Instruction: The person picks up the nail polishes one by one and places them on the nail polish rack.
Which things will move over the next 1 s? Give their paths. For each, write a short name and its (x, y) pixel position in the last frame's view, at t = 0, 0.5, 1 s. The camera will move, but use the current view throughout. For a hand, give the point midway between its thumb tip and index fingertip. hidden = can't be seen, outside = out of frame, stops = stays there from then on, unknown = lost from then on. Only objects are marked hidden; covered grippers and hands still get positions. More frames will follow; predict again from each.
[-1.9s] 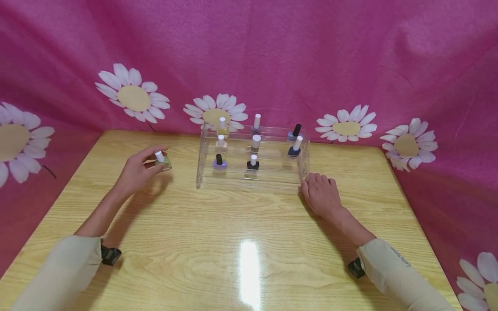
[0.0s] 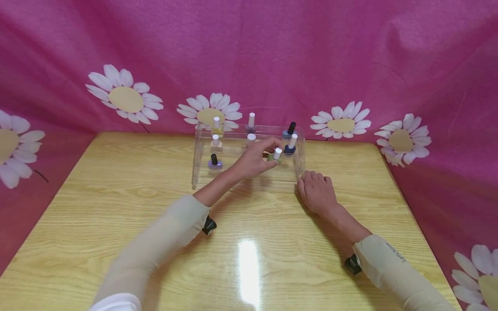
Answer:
green nail polish bottle with white cap: (275, 156) (286, 160) (288, 163)
left hand: (283, 156) (293, 159) (293, 163)

